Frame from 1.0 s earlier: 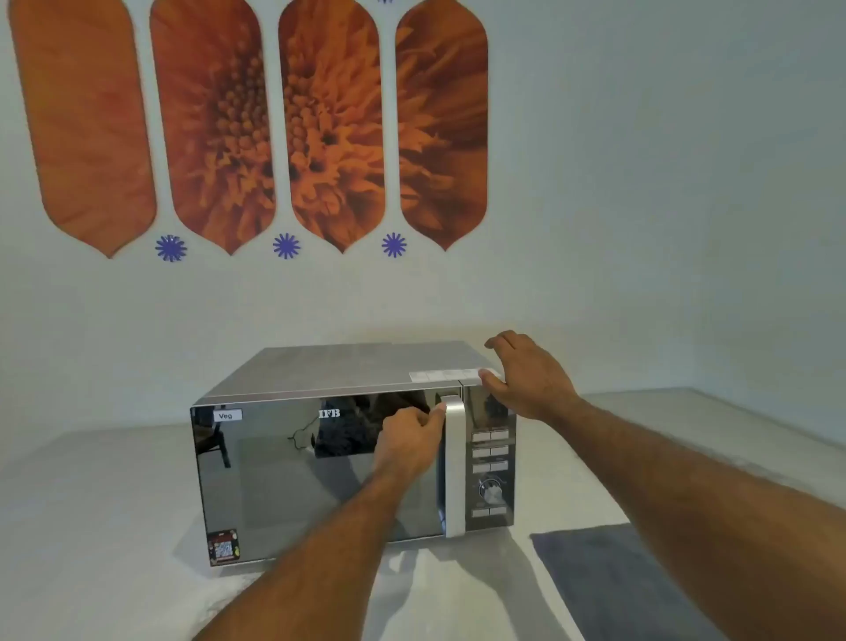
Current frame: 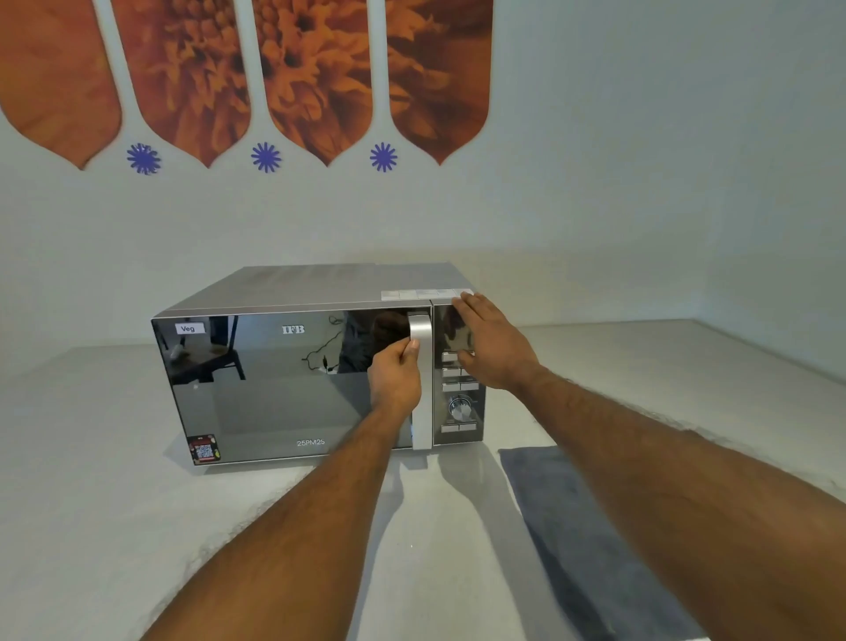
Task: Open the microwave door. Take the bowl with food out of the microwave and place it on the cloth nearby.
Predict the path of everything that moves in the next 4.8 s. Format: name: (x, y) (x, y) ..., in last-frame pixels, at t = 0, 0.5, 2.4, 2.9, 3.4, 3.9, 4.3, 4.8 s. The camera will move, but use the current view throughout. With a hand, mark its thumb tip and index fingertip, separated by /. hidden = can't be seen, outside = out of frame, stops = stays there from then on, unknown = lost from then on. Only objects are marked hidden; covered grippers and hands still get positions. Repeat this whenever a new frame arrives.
mirrored microwave door with silver handle: (299, 386) (290, 411) (94, 492) stops
glass bowl with orange food: hidden hidden (324, 376) (324, 376) (324, 376) (335, 372) (355, 428) (458, 476)
left hand: (411, 338)/(424, 351) (391, 389)/(406, 387) outside (317, 386)/(303, 380) (300, 366)/(305, 375) (309, 364)/(318, 362) (325, 438)/(320, 422) (430, 480)/(423, 455)
right hand: (459, 350)/(461, 293) (439, 348)/(433, 326) (323, 547)/(318, 513) (353, 411)/(361, 390) (345, 364)/(344, 367) (352, 364)/(346, 359) (376, 430)/(374, 407) (480, 478)/(486, 456)

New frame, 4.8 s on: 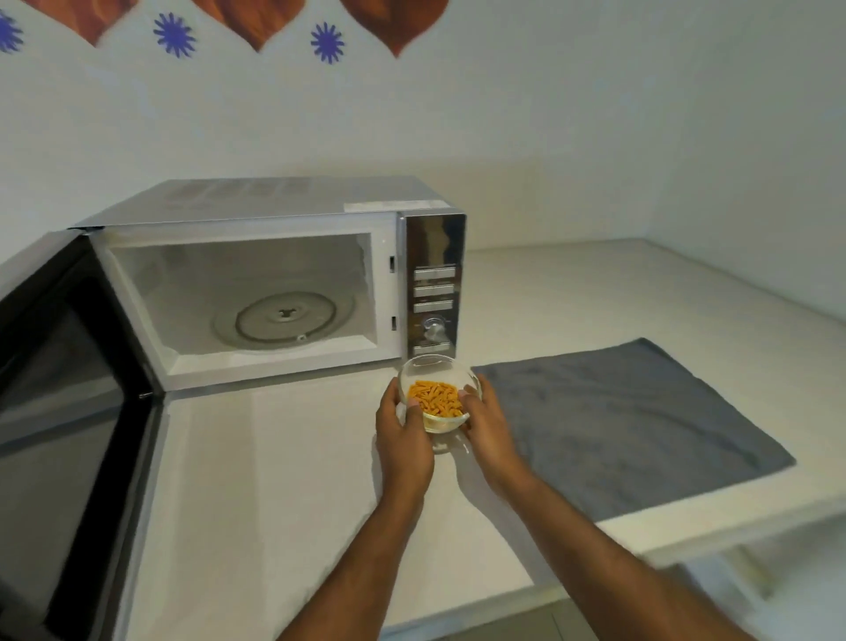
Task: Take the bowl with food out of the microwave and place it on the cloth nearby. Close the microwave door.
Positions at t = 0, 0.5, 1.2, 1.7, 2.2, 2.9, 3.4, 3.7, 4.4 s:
mirrored microwave door with silver handle: (55, 430) (55, 430) (55, 430) (55, 430) (55, 430) (155, 397) (233, 354) (250, 338) (265, 316)
glass bowl with orange food: (438, 394) (580, 392) stops
left hand: (411, 399)/(401, 377) (541, 371)/(569, 381) (448, 389)/(454, 381) (260, 459)/(256, 407) outside outside (294, 406)/(278, 344) (363, 362)/(346, 295) (395, 295)/(383, 243)
right hand: (460, 394)/(464, 373) (615, 378)/(587, 381) (578, 384)/(587, 365) (332, 444)/(332, 407) outside outside (279, 469)/(310, 383) (345, 399)/(379, 335) (375, 317)/(408, 268)

